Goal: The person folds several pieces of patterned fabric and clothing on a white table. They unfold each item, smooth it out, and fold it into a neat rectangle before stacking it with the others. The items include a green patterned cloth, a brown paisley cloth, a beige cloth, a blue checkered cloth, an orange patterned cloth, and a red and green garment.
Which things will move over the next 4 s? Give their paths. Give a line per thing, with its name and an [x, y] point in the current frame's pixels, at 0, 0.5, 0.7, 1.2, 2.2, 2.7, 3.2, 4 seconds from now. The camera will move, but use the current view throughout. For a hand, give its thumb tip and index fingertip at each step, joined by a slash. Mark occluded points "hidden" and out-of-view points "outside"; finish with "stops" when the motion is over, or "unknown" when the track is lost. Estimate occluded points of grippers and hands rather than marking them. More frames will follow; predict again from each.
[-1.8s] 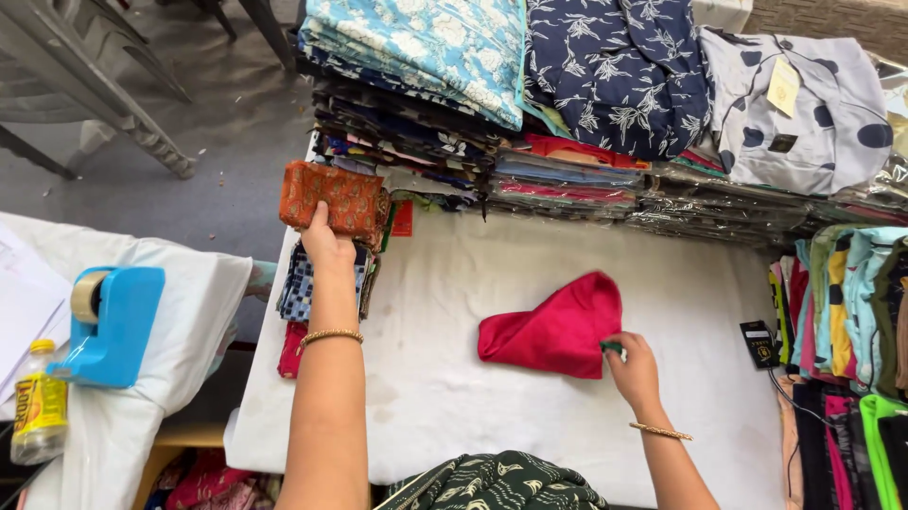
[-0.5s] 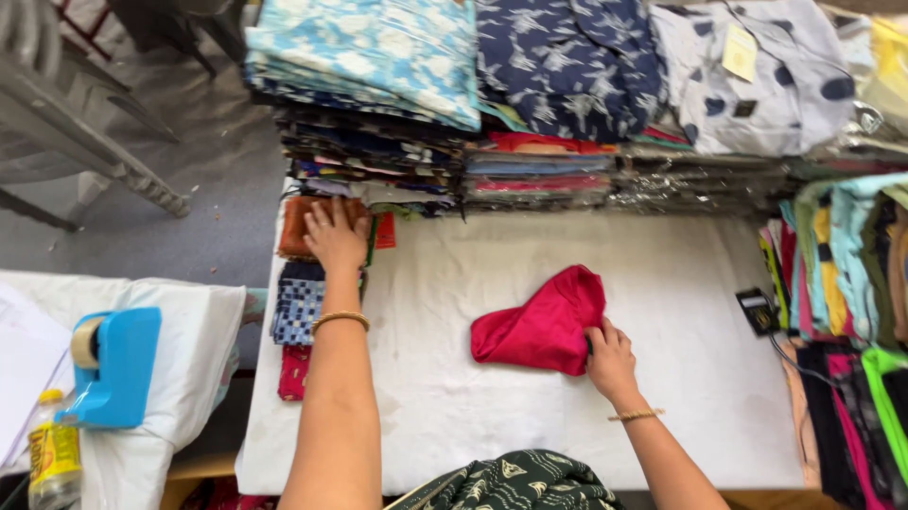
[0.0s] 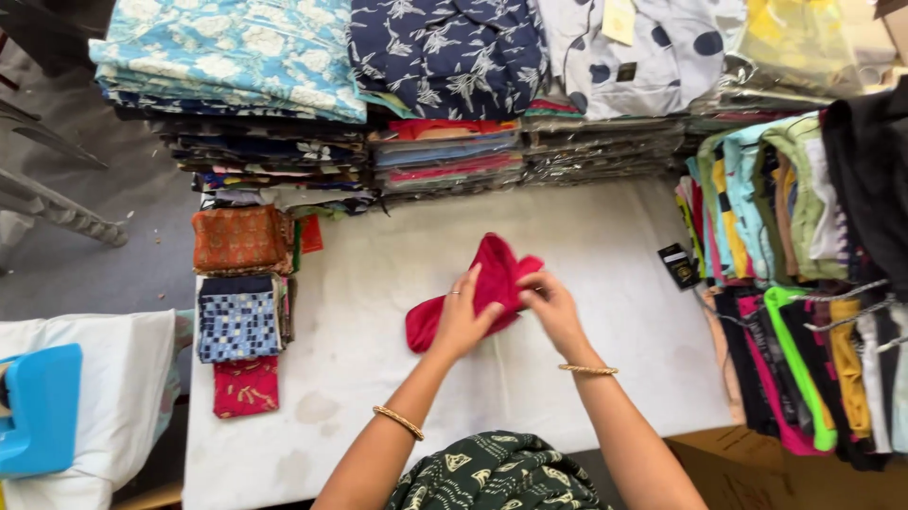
red and green cloth: [482, 295] [598, 357] [606, 359] [598, 348] [520, 301] [531, 276] [470, 287] [452, 270]
left hand: [490, 298]/[479, 269] [489, 300]/[496, 274] [573, 322]/[583, 288] [421, 353]/[440, 345] [410, 300]/[411, 301] [531, 324]/[524, 300] [263, 333]/[243, 317] [172, 347]/[119, 349]
right hand: [524, 295]/[519, 287] [620, 311]/[612, 289] [615, 317]/[608, 297] [770, 336]/[762, 327] [591, 316]/[590, 313] [536, 328]/[518, 298] [597, 335]/[610, 315] [646, 257]/[650, 235]

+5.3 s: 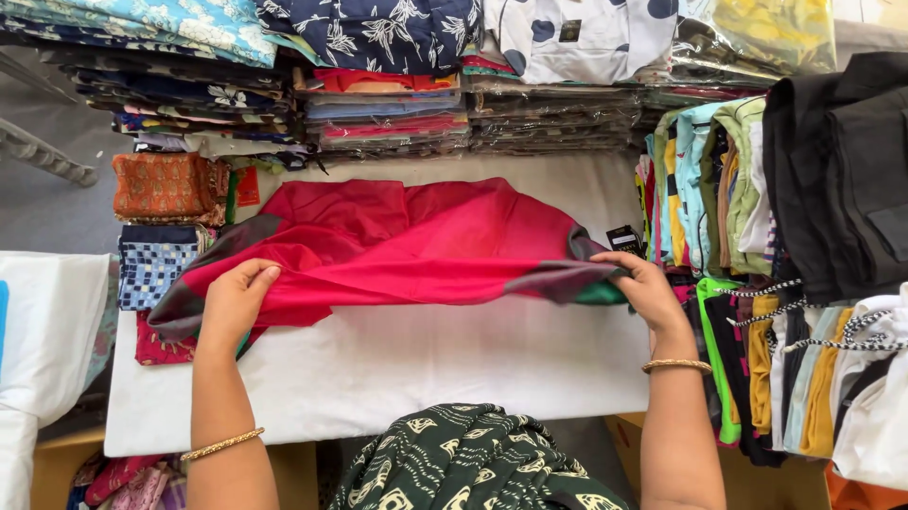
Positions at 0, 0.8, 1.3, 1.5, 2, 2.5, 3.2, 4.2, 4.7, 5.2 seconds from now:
red and green cloth: [404, 248] [398, 256] [388, 252] [380, 254] [385, 267] [422, 254] [478, 253] [429, 296] [428, 291] [453, 278]
left hand: [274, 270]/[273, 267] [296, 282]/[293, 279] [458, 290]/[460, 283] [460, 303]/[462, 293] [419, 305]/[416, 271] [332, 300]/[335, 290] [250, 276]/[259, 251] [460, 290]/[468, 270] [466, 294]/[466, 266] [372, 303]/[375, 292]
right hand: [607, 277]/[594, 260] [533, 318]/[532, 312] [493, 283]/[492, 265] [470, 310]/[465, 296] [527, 282]/[540, 290] [664, 228]/[661, 250] [733, 269]/[721, 290] [473, 315]/[467, 307] [482, 299]/[483, 289] [620, 232]/[623, 228]

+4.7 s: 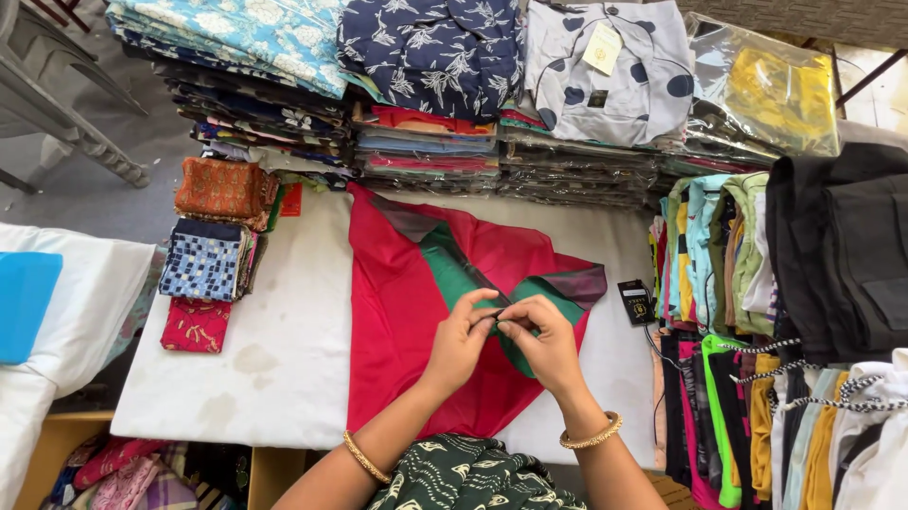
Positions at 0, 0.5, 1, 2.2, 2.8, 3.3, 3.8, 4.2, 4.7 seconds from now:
red and green cloth: [454, 312] [477, 303] [498, 281] [467, 244] [450, 296] [453, 320] [455, 306] [454, 297] [454, 297]
left hand: [489, 318]/[492, 293] [396, 320]/[400, 310] [317, 332]/[311, 318] [228, 253]/[215, 256] [258, 351]/[270, 325] [284, 351]/[290, 346] [331, 250]/[330, 241] [371, 258]/[363, 236] [368, 265]/[354, 241]
right hand: [503, 325]/[506, 316] [637, 276]/[640, 274] [850, 309]/[859, 314] [808, 333]/[812, 339] [671, 403]/[660, 402] [637, 377]/[633, 375] [590, 271]/[593, 267] [565, 263]/[573, 246] [562, 272]/[575, 249]

